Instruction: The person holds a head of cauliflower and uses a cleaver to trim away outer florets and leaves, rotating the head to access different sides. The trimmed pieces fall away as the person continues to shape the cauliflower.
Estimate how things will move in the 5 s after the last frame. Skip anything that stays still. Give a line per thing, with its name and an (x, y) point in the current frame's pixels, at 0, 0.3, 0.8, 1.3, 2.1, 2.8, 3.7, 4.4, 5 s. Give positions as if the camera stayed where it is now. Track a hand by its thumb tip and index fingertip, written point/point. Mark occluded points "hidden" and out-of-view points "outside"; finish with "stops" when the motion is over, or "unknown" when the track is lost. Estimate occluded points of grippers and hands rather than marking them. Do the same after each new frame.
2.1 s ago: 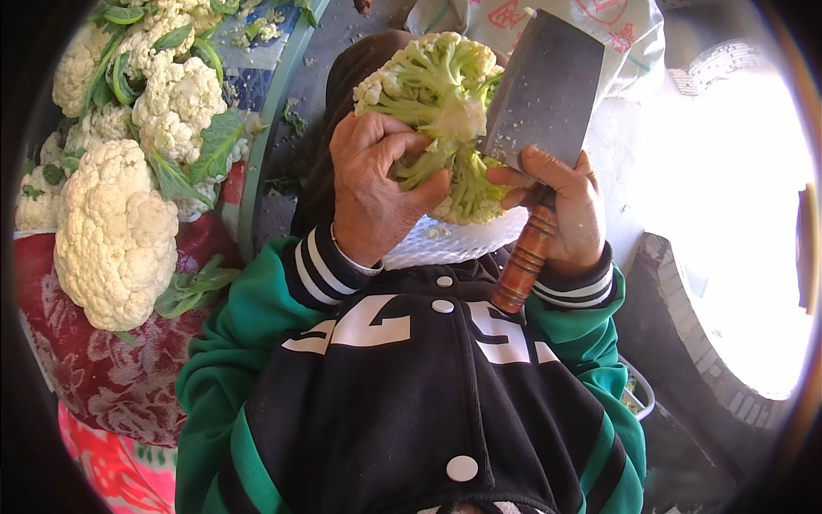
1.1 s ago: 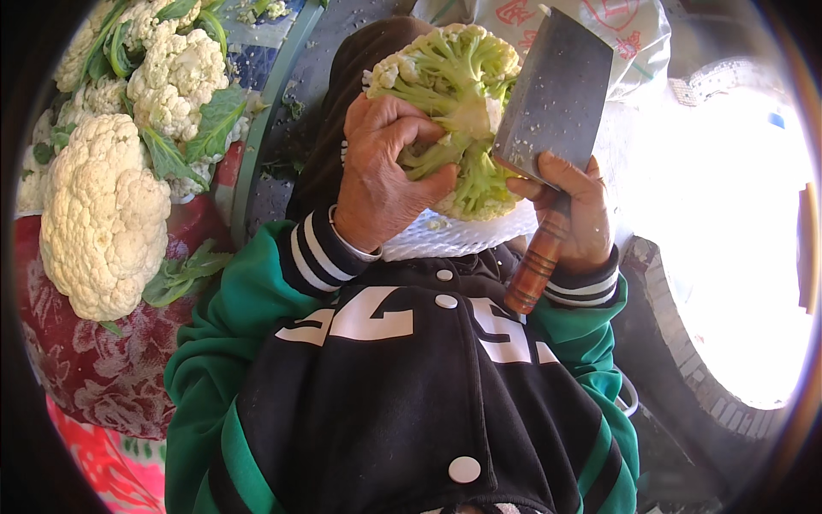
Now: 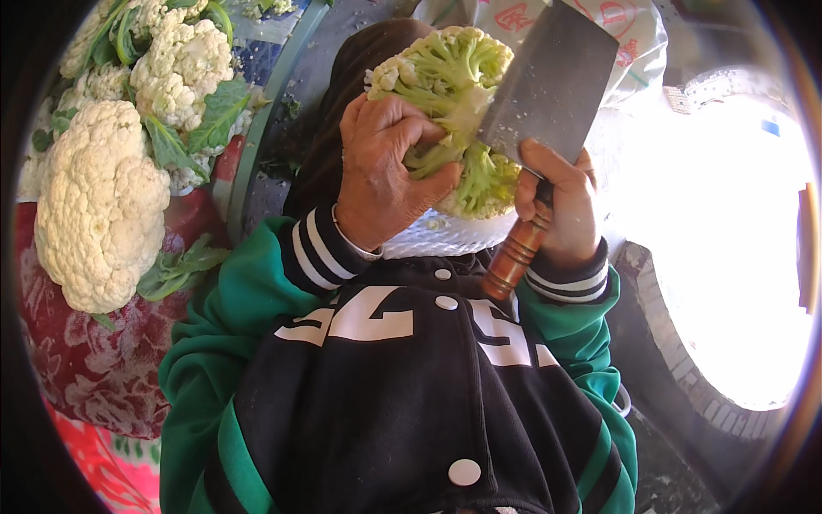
cleaver with wooden handle: (543, 126) (546, 142) (547, 142) (551, 144) (558, 146) (560, 151) (549, 141) (542, 124) (537, 119)
left hand: (443, 166)/(432, 142) (457, 136)/(454, 90) (468, 83)/(461, 78) (260, 33)/(303, 32) (450, 174)/(437, 139) (454, 175)/(442, 150) (451, 180)/(443, 149) stops
right hand: (528, 145)/(534, 137) (530, 160)/(534, 146) (527, 166)/(531, 149) (530, 165)/(532, 150) (536, 172)/(534, 161) (539, 172)/(536, 168) (513, 153)/(514, 154) (514, 151)/(514, 150) (507, 140)/(513, 148)

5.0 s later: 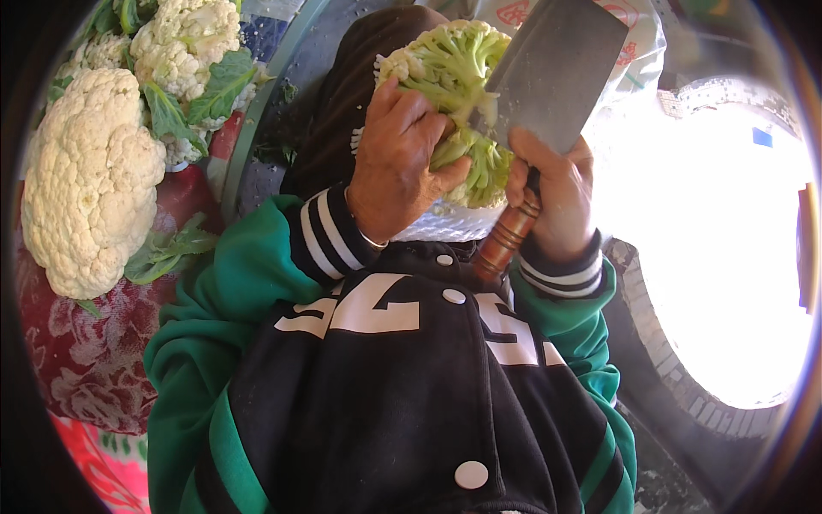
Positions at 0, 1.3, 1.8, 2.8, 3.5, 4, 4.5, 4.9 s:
cauliflower head with pale green stalks: (451, 111) (492, 120) (487, 124) (489, 117) stops
cleaver with wooden handle: (547, 109) (564, 165) (548, 164) (543, 160) (542, 160) (561, 172) (553, 171) (554, 169)
left hand: (451, 161)/(446, 133) (480, 103)/(478, 82) (475, 95)/(464, 87) (453, 65)/(453, 59) (493, 128)/(498, 110) (498, 144)/(520, 126) (521, 124)/(527, 127) (513, 122)/(526, 117)
right hand: (517, 128)/(521, 136) (571, 165)/(569, 169) (553, 157)/(545, 160) (546, 153)/(537, 154) (546, 153)/(532, 148) (557, 168)/(549, 162) (548, 166)/(543, 164) (548, 167)/(543, 163)

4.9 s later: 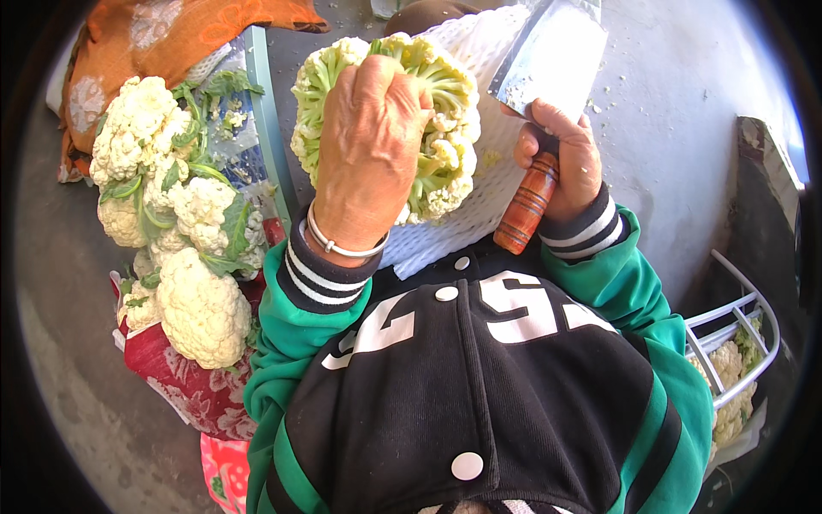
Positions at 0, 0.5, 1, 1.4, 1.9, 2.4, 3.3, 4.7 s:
cauliflower head with pale green stalks: (387, 127) (391, 126) (390, 119) (396, 116) (386, 115) (388, 114) (394, 112) (393, 109)
cleaver with wooden handle: (546, 99) (544, 98) (542, 94) (540, 93) (531, 75) (520, 73) (528, 70) (527, 69)
left hand: (422, 106)/(418, 96) (265, 77)/(260, 58) (409, 104)/(427, 63) (433, 96)/(456, 69) (414, 86)/(428, 54) (410, 84)/(425, 52) (425, 86)/(440, 54) (456, 92)/(451, 57)
right hand: (535, 103)/(530, 100) (533, 102)/(528, 93) (526, 106)/(523, 97) (521, 106)/(526, 96) (519, 82)/(515, 75) (516, 82)/(502, 78) (523, 77)/(498, 63) (524, 77)/(500, 68)

